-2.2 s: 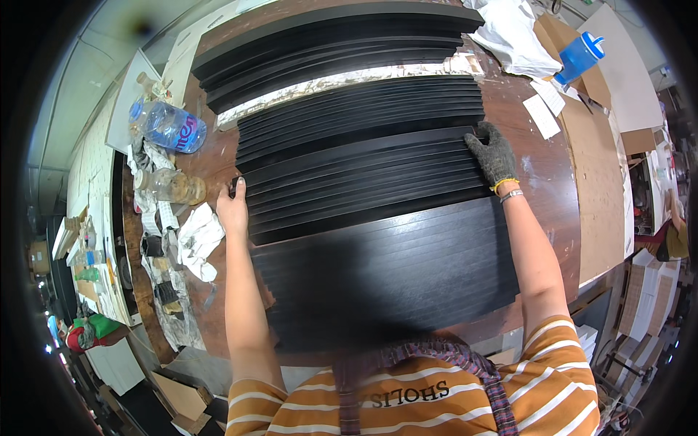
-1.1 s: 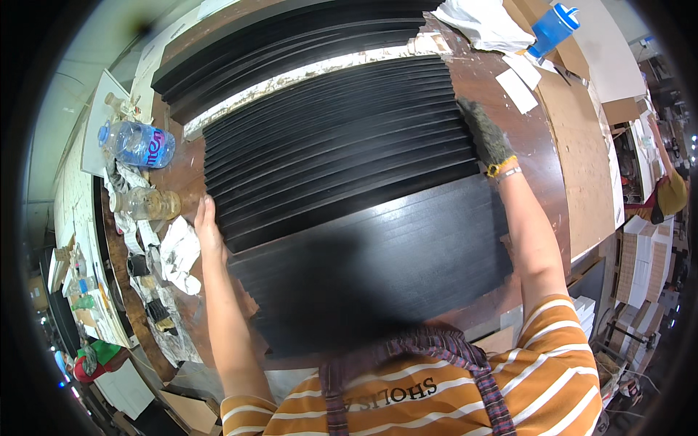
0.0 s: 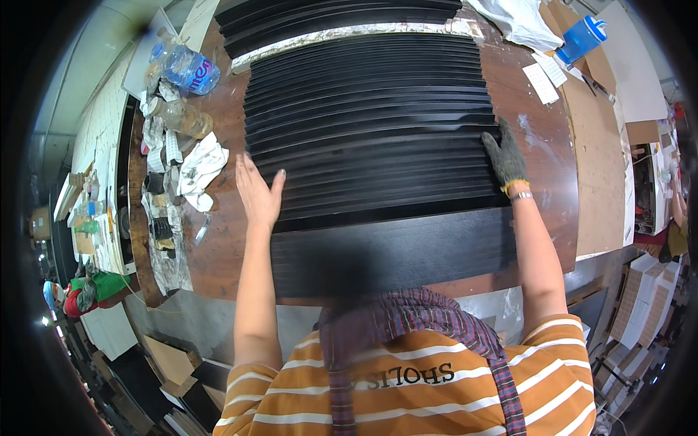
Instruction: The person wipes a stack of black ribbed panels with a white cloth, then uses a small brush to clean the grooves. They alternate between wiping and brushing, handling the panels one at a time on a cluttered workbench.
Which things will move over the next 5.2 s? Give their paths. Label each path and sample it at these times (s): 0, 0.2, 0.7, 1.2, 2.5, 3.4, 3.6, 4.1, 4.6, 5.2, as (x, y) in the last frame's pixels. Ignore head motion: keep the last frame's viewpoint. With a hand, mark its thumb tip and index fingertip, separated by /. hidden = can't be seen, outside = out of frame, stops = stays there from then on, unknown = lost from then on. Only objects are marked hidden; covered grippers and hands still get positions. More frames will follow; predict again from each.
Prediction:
stack of black slat panels: (373, 136) (372, 134) (369, 140) (370, 156) (369, 164) (375, 150) (374, 146) (370, 143) stops
white wiping cloth: (202, 169) (202, 169) (202, 169) (202, 169) (202, 169) (202, 169) (202, 169) (202, 169) (202, 169) (349, 169)
left hand: (278, 172)/(244, 153) (252, 150)/(237, 146) (256, 232)/(242, 219) (260, 207)/(239, 201) (256, 243)/(256, 233) (236, 162)/(236, 160) (235, 157)/(241, 155) (232, 116)/(243, 120) (233, 125)/(216, 120) (354, 173)/(356, 154)
right hand: (483, 137)/(501, 120) (481, 121)/(494, 107) (523, 190)/(522, 172) (501, 180)/(509, 160) (518, 215)/(515, 194) (500, 122)/(492, 114) (501, 106)/(488, 103) (495, 78)/(481, 75) (490, 90)/(490, 82) unknown

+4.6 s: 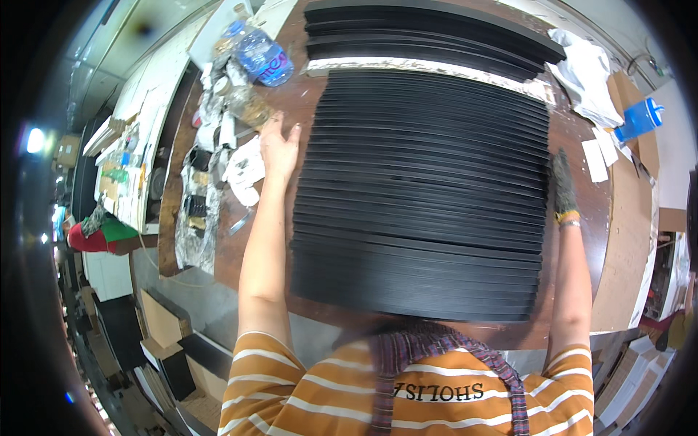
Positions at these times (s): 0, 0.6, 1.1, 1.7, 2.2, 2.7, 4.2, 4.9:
white wiping cloth: (245, 169) (408, 211) (396, 225) (399, 278) (361, 271) (476, 256) (503, 247) (503, 246)
small grey sanding block: hidden (220, 165) (220, 165) (220, 165) (220, 165) (220, 165) (355, 226) (332, 211)
left hand: (296, 128)/(280, 117) (412, 215)/(418, 197) (387, 244)/(395, 233) (380, 297)/(386, 289) (366, 291)/(378, 282) (251, 199)/(249, 190) (339, 224)/(364, 225) (316, 211)/(336, 208)

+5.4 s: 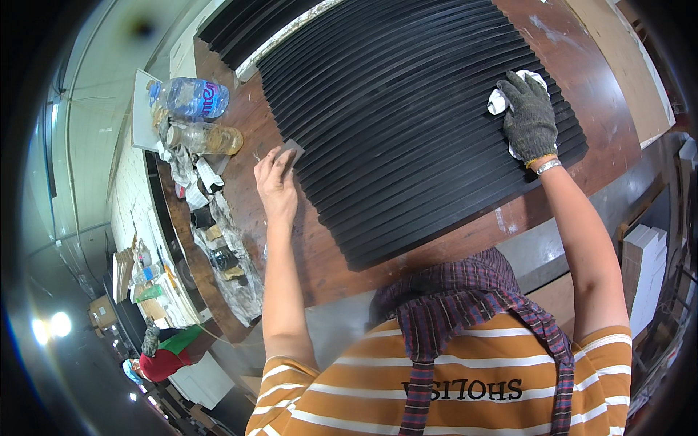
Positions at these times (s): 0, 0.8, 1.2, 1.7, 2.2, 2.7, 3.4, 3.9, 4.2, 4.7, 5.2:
white wiping cloth: (516, 95) (516, 96) (515, 98) (517, 100) (518, 103) (518, 102) (387, 147) (324, 130) (401, 94) (377, 148) (310, 204)
small grey sanding block: (289, 154) (293, 146) (295, 119) (288, 80) (321, 11) (263, 113) (219, 198) stops
left hand: (289, 170)/(290, 151) (287, 167)/(293, 150) (295, 141)/(296, 121) (290, 97)/(286, 78) (313, 25)/(321, 10) (265, 130)/(258, 116) (402, 172)/(376, 134) (325, 146)/(329, 133) (366, 110)/(369, 98) (361, 160)/(372, 145) (303, 213)/(303, 200)
right hand: (513, 109)/(502, 82) (517, 111)/(504, 85) (515, 112)/(504, 87) (515, 117)/(505, 90) (515, 124)/(506, 98) (517, 119)/(506, 91) (391, 149)/(384, 121) (462, 73)/(466, 42) (458, 72)/(464, 41) (455, 80)/(460, 40) (461, 222)/(450, 175)

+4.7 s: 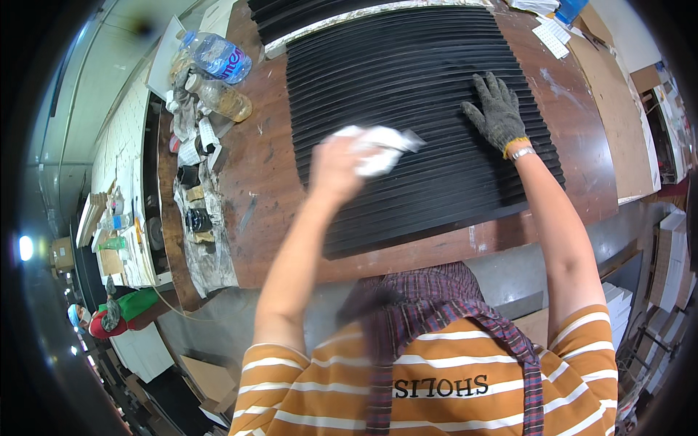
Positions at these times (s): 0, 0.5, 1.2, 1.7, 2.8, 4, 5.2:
white wiping cloth: (374, 149) (302, 181) (275, 200) (508, 156) (548, 157) (420, 210) (439, 232)
left hand: (356, 157)/(370, 145) (290, 192)/(294, 179) (285, 213)/(281, 201) (488, 164)/(497, 153) (531, 161)/(542, 161) (408, 242)/(418, 228) (452, 251)/(457, 238)
right hand: (459, 106)/(473, 74) (435, 233)/(435, 187) (545, 150)/(540, 132) (537, 165)/(543, 133) (523, 196)/(542, 150) (492, 218)/(497, 159) (483, 204)/(479, 171)

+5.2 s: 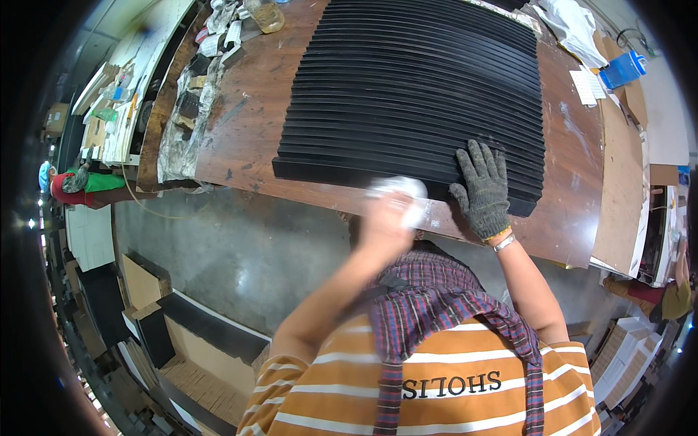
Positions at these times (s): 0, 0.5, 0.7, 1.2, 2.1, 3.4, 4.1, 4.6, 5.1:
white wiping cloth: (400, 199) (296, 114) (269, 45) (255, 56) stops
black-stained yellow sponge: (187, 114) (187, 114) (187, 114) (187, 114) (227, 129) (226, 111) (222, 108) (222, 109) (236, 103)
left hand: (406, 222)/(415, 210) (282, 134)/(271, 111) (257, 78)/(239, 59) (192, 131)/(184, 110) (188, 128)/(190, 128) (174, 123)/(175, 124) (180, 120)/(179, 119) (190, 120)/(189, 120) (174, 122)/(173, 125)
right hand: (454, 188)/(461, 154) (419, 213)/(424, 168) (429, 199)/(423, 167) (264, 152)/(256, 124) (204, 125)/(210, 120) (214, 95)/(210, 96) (206, 104)/(201, 106) (206, 109)/(201, 103) (221, 94)/(216, 97)

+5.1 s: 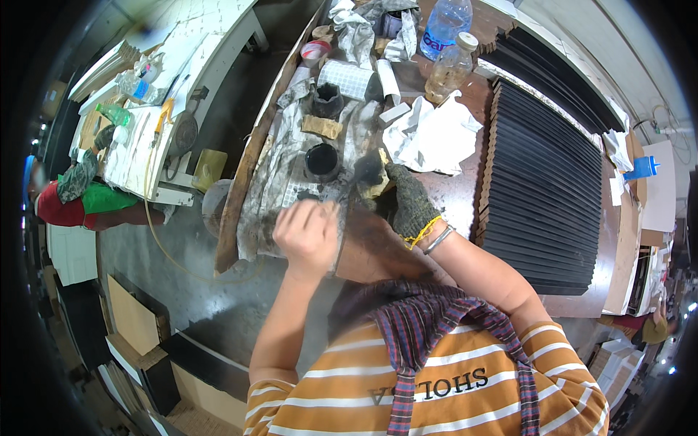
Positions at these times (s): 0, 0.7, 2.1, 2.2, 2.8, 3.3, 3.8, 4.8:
black-stained yellow sponge: (372, 173) (382, 169) (349, 171) (352, 171) (363, 173) (365, 175) (437, 182) (457, 221)
thin metal spatula: (347, 191) (312, 170) (321, 170) (325, 170) (318, 171) (357, 182) (319, 214) (330, 208)
left hand: (336, 202)/(333, 205) (300, 182)/(295, 183) (313, 185)/(314, 187) (320, 185)/(321, 186) (313, 188)/(314, 191) (344, 191)/(344, 192) (323, 232)/(321, 230) (332, 230)/(328, 227)
right hand: (382, 168)/(367, 166) (395, 163)/(377, 157) (366, 161)/(349, 160) (367, 161)/(351, 160) (384, 163)/(364, 159) (377, 176)/(359, 169) (449, 177)/(434, 169) (478, 220)/(464, 212)

